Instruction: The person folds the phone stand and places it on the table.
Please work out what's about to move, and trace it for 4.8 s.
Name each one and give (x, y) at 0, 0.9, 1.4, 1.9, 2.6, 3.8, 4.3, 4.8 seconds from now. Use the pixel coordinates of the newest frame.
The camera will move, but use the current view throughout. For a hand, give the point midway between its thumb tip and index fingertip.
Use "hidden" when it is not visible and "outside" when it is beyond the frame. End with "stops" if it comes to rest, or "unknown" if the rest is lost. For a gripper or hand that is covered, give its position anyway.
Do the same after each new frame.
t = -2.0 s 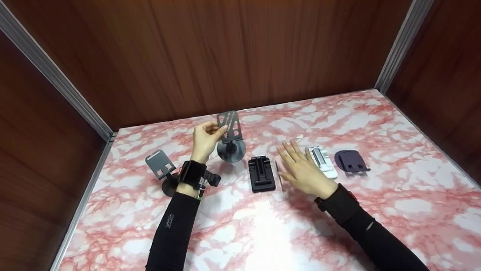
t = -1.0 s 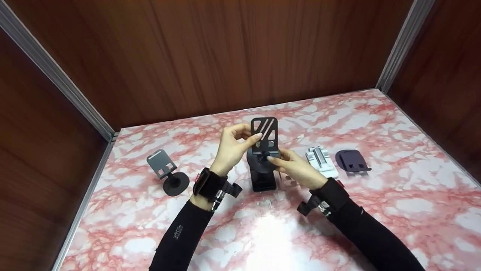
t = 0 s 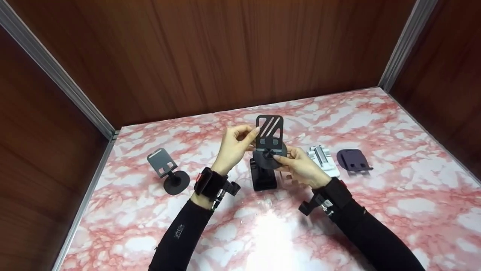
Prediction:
dark gray phone stand with diagonal slots: (270, 141) (271, 144) (272, 147) (272, 147) (273, 147) (274, 149) stops
left hand: (263, 131) (262, 139) (264, 144) (265, 143) (267, 142) (266, 139) (268, 144) (268, 146)
right hand: (274, 151) (281, 147) (283, 144) (283, 146) (283, 148) (280, 146) (280, 147) (286, 147)

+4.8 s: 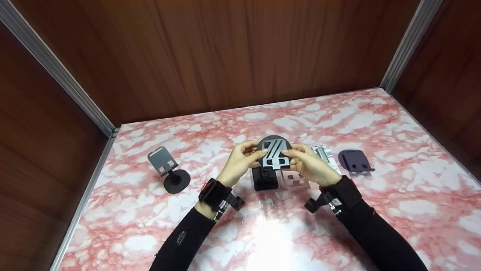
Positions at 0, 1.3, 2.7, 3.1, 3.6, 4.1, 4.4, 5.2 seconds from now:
dark gray phone stand with diagonal slots: (274, 152) (271, 156) (243, 157) (238, 168) (235, 175) stops
left hand: (270, 146) (268, 149) (242, 150) (236, 161) (233, 168) (230, 171) (228, 172) (233, 156)
right hand: (288, 147) (277, 152) (288, 146) (289, 146) (289, 148) stops

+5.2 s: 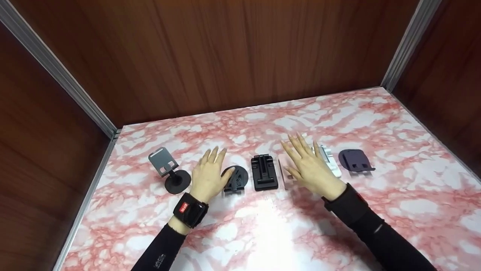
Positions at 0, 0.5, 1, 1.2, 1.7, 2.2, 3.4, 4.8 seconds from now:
gray phone stand with solid plate and round base: (168, 169) (168, 169) (168, 169) (168, 169) (168, 169) (167, 168) (182, 159) (261, 154)
left hand: (233, 156) (226, 155) (195, 152) (179, 150) (157, 153) (158, 160) (180, 151) (256, 146)
right hand: (287, 151) (286, 152) (287, 152) (287, 153) (287, 153) (286, 154) (284, 154) (272, 159)

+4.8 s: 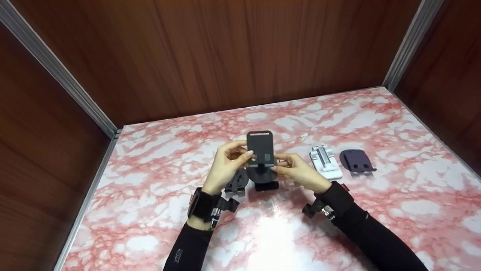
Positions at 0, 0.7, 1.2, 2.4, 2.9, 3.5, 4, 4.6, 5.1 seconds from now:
gray phone stand with solid plate and round base: (261, 156) (268, 152) (268, 151) (271, 153) (270, 158) (272, 158) (272, 155) (270, 153) (273, 151)
left hand: (256, 146) (262, 145) (262, 144) (265, 151) (266, 158) (268, 161) (269, 158) (269, 155) (266, 143)
right hand: (273, 160) (280, 156) (282, 154) (291, 143) (291, 144) (289, 144) (288, 146) (285, 143) (283, 145)

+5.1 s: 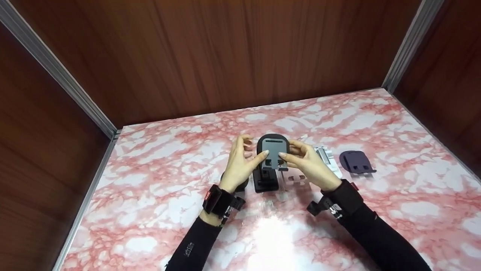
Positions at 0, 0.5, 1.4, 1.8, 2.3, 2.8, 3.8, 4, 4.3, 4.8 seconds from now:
gray phone stand with solid plate and round base: (274, 152) (272, 156) (271, 159) (271, 160) (270, 162) (265, 160) (223, 158) (214, 162) (206, 173) (202, 181)
left hand: (266, 144) (269, 151) (269, 156) (268, 158) (266, 162) (261, 156) (219, 155) (211, 158) (203, 167) (200, 174)
right hand: (283, 147) (282, 150) (281, 152) (281, 153) (279, 156) (279, 153) stops

